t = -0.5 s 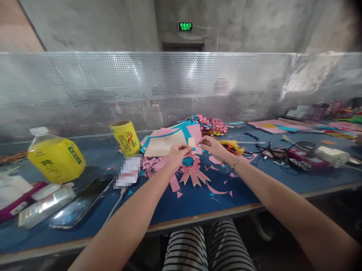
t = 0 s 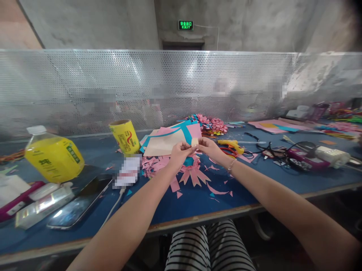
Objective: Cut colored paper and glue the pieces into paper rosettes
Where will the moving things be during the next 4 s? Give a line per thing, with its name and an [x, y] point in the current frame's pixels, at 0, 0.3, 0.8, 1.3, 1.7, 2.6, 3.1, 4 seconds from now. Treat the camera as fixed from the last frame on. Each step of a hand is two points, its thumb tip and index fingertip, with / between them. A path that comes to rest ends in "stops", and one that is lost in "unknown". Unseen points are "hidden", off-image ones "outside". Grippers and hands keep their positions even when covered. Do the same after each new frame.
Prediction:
small beige paper piece: [195, 142] [199, 141] [201, 141] [207, 139] [198, 140] hidden hidden [201, 142]
pink paper rosette with blue center: [189, 164] [189, 164] [190, 162] [189, 151] [189, 149] stops
left hand: [197, 148]/[189, 148] [189, 150]/[185, 147] [185, 154]/[185, 154] [185, 145]/[182, 140] [185, 144]/[181, 139] [187, 147]/[181, 139] [189, 147]/[181, 139] [185, 146]/[186, 144]
right hand: [195, 146]/[197, 144] [197, 144]/[199, 144] [199, 145]/[202, 143] [205, 139]/[209, 139] [198, 148]/[200, 146] [198, 151]/[198, 148] [199, 145]/[200, 144] [199, 152]/[199, 146]

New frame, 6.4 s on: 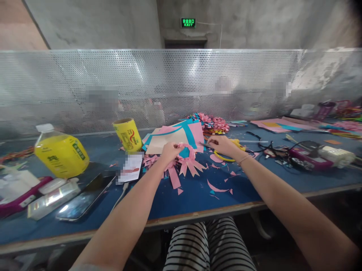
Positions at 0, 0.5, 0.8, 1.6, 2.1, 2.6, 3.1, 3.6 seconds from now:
yellow-handled scissors: [219, 154] [219, 154] [219, 154] [219, 155] [215, 149] [213, 148] [200, 148] [202, 146]
large beige paper sheet: [165, 142] [165, 142] [165, 142] [170, 142] [173, 141] [175, 140] [172, 138] hidden
left hand: [185, 147]/[182, 151] [179, 151]/[175, 153] [178, 148]/[178, 149] [150, 139]/[152, 134] [160, 150]/[156, 142] [161, 148]/[159, 140] [177, 149]/[168, 145] unknown
right hand: [211, 143]/[208, 145] [233, 131]/[227, 131] [223, 144]/[223, 146] [222, 158]/[223, 153] [214, 149]/[220, 145] [212, 148]/[215, 143] [198, 151]/[196, 141] [203, 147]/[200, 141]

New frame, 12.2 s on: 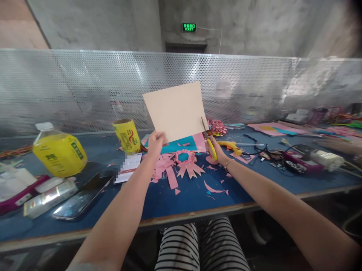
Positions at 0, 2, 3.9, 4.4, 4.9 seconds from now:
large beige paper sheet: [176, 112] [180, 114] [184, 117] [185, 117] [187, 120]
left hand: [165, 134]/[164, 133] [168, 135]/[167, 134] [171, 137]/[170, 135] stops

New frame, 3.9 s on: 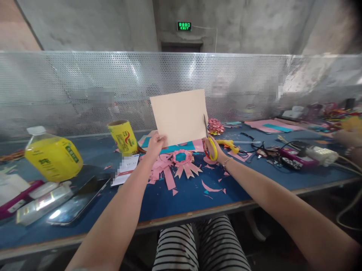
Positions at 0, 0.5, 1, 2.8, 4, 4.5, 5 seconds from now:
large beige paper sheet: [180, 117] [182, 117] [183, 120] [186, 121] [188, 123] stops
left hand: [167, 138]/[167, 135] [167, 137]/[165, 138] [166, 138]/[167, 138] [168, 139]/[168, 141] stops

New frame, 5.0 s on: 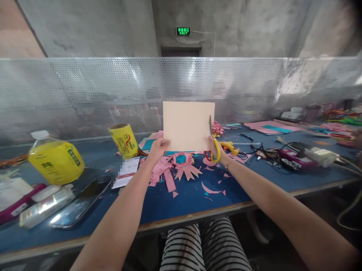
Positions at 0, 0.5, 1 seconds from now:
right hand: [206, 136]/[203, 137] [209, 136]/[203, 138] [218, 140]/[213, 131]

